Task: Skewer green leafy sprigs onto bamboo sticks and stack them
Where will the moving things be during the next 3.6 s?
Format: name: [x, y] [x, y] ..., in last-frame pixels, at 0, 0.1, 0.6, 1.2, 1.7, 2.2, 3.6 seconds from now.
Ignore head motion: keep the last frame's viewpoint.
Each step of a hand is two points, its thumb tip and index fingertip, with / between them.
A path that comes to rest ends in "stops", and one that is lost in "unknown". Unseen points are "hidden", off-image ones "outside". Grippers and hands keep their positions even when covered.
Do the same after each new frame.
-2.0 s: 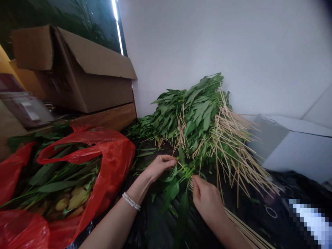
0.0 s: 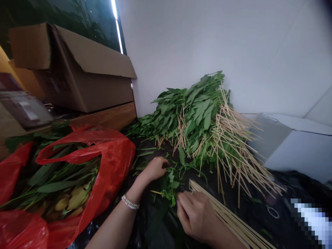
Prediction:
bamboo skewer with green leafy sprigs: [169, 196] [169, 195] [186, 171] [185, 172] [186, 172] [185, 172] [166, 196]
small green sprig: hidden [169, 165] [172, 158] [174, 161] [175, 162] [177, 165] hidden
left hand: [165, 169]/[171, 167] [165, 169]/[171, 167] [173, 155]/[174, 153] [176, 158]/[177, 156] [176, 159]/[177, 156] [178, 159]/[179, 157] [175, 159]/[176, 160]
right hand: [181, 204]/[180, 209] [181, 203]/[181, 209] [195, 180]/[192, 183] [194, 180]/[191, 183] [194, 180]/[191, 184] [194, 180]/[190, 184] [180, 202]/[180, 209]

